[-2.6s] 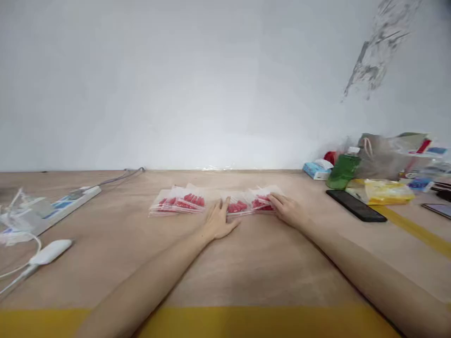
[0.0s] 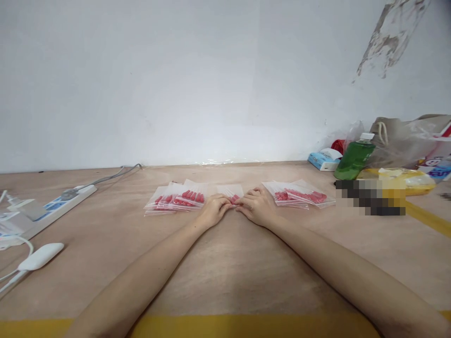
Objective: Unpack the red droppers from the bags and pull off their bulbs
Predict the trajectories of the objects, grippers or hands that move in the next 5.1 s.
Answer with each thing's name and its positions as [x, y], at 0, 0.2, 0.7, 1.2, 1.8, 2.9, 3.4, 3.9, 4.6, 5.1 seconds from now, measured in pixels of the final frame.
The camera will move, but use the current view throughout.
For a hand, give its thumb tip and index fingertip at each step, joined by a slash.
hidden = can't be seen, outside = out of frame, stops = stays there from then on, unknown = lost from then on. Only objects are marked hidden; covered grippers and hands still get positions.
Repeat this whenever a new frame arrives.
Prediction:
clear zip bag: [230, 196] [230, 196] [229, 197] [229, 197] [230, 197] [230, 208] [231, 209] [226, 203] [219, 200] [220, 202]
bunch of red-bulb droppers: hidden hidden hidden hidden hidden hidden [239, 204] [251, 194] [254, 190] [254, 194]
left hand: [233, 205]/[234, 207] [232, 205]/[231, 208] [232, 206]/[230, 207] [235, 206]/[236, 209] [231, 201]/[232, 204] [229, 217]/[228, 197] [229, 216]/[231, 202] [220, 213]/[220, 199] [208, 209]/[216, 197] [208, 210]/[216, 196]
right hand: [237, 207]/[237, 205] [241, 205]/[242, 205] [241, 204]/[239, 207] [239, 205]/[239, 209] [236, 205]/[236, 207] [245, 208]/[234, 205] [243, 205]/[242, 204] [253, 194]/[255, 192] [261, 197]/[256, 197] [252, 202]/[254, 190]

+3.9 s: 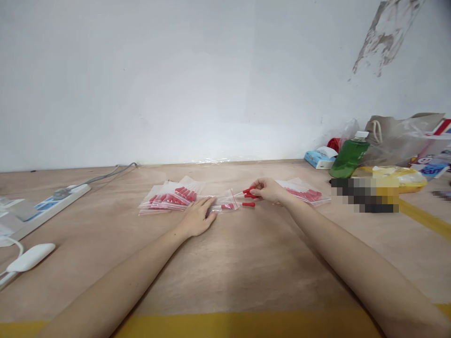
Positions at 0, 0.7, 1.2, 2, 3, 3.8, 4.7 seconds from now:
red-bulb dropper: [245, 205] [245, 205] [245, 205] [245, 205] [245, 205] [239, 209] [257, 194]
left hand: [216, 211]/[216, 197] [203, 208]/[211, 196] [204, 209]/[211, 195] [204, 209]/[211, 196] [204, 209]/[212, 197] [215, 208]/[218, 198] [214, 211]/[221, 200]
right hand: [249, 193]/[250, 191] [256, 195]/[252, 195] [247, 200]/[249, 189] [255, 197]/[251, 195] [257, 192]/[258, 194] [239, 212]/[246, 211] [261, 190]/[267, 199]

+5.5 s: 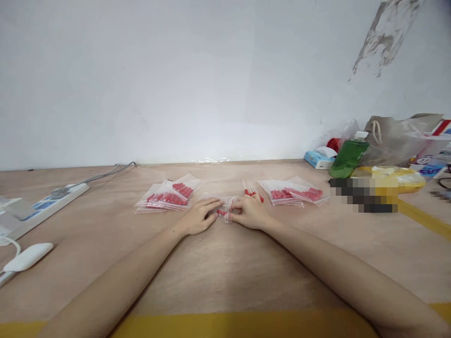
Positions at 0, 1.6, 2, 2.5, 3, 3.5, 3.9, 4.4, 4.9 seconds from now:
clear zip bag: [221, 209] [218, 203] [200, 195] [151, 190] [145, 192] stops
clear zip bag: [184, 187] [184, 187] [184, 187] [184, 187] [199, 191] [216, 195] [216, 194] [217, 193] [221, 201]
red-bulb dropper: [222, 212] [260, 188] hidden hidden hidden hidden [264, 192] stops
left hand: [217, 214]/[225, 202] [210, 199]/[211, 192] [195, 189]/[192, 190] [162, 181]/[158, 177] unknown
right hand: [226, 214]/[228, 215] [257, 197]/[257, 198] [243, 207]/[242, 208] [244, 207]/[243, 208] [247, 207]/[246, 208] [242, 205]/[239, 206] [235, 204]/[231, 205] [233, 205]/[231, 206] [234, 212]/[234, 214]

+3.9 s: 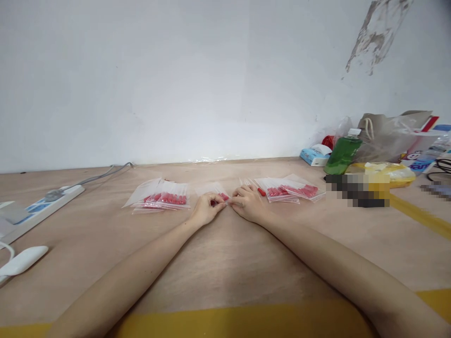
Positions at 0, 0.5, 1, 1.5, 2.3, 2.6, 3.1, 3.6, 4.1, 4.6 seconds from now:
clear zip bag: [213, 193] [214, 193] [218, 200] [218, 213] [216, 213] [216, 212] [217, 213] [214, 209] stops
bunch of red-bulb droppers: hidden hidden hidden hidden hidden [226, 207] [227, 208] [249, 188] stops
left hand: [225, 203]/[225, 205] [227, 204]/[228, 207] [220, 197]/[223, 196] [218, 220]/[220, 203] [217, 222]/[217, 204] [217, 222]/[218, 203] [217, 221]/[217, 204] [214, 217]/[214, 202] stops
right hand: [232, 202]/[228, 204] [230, 203]/[228, 204] [231, 211]/[231, 213] [233, 207]/[232, 206] [226, 214]/[228, 208] [225, 210]/[225, 208] [228, 210]/[227, 210] [252, 187]/[253, 184] [257, 188]/[250, 185] [249, 188]/[249, 186]

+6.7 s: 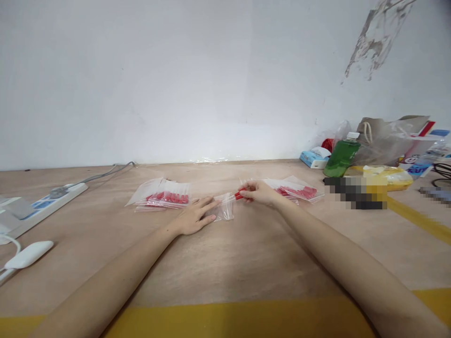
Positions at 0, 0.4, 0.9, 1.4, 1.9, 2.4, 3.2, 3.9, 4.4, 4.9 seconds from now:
clear zip bag: [220, 208] [221, 208] [215, 209] [166, 174] [137, 196] stops
clear zip bag: [175, 193] [175, 193] [175, 193] [175, 193] [175, 193] [195, 192] [216, 194] [216, 194] [216, 193] [216, 197]
bunch of red-bulb droppers: [237, 195] [251, 185] [249, 186] hidden hidden hidden hidden [254, 189] stops
left hand: [215, 216]/[221, 201] [216, 209]/[216, 199] [208, 206]/[203, 205] [157, 175]/[153, 172] [161, 193]/[160, 183] [201, 197]/[203, 198] [228, 206]/[230, 207] [228, 203]/[228, 205] [223, 203]/[227, 206] [218, 197]/[220, 198]
right hand: [239, 193]/[240, 191] [253, 179]/[247, 176] [240, 194]/[240, 192] [240, 196]/[243, 195] [241, 196]/[243, 196] [238, 199]/[239, 201] [234, 203]/[233, 205] [230, 203]/[230, 206] [227, 205]/[228, 206] [227, 210]/[225, 209]

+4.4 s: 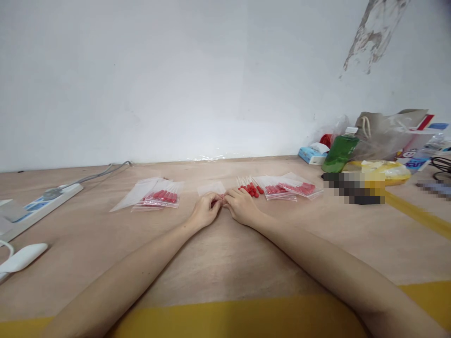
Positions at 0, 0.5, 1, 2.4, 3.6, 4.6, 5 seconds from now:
clear zip bag: [212, 192] [213, 196] [215, 208] [211, 211] [208, 208] [210, 219] [210, 220]
bunch of red-bulb droppers: hidden hidden hidden [220, 202] [231, 190] stops
bunch of red-bulb droppers: hidden hidden hidden hidden [210, 212] [220, 218] [221, 216]
left hand: [220, 201]/[224, 204] [215, 195]/[218, 196] [213, 209]/[217, 206] [207, 215]/[208, 204] [205, 215]/[206, 207] [210, 228]/[216, 209] [211, 228]/[214, 206]
right hand: [224, 203]/[226, 204] [225, 208]/[223, 208] [231, 201]/[228, 200] [220, 206]/[219, 202] [230, 195]/[233, 193] [223, 229]/[221, 223] [225, 222]/[223, 216]

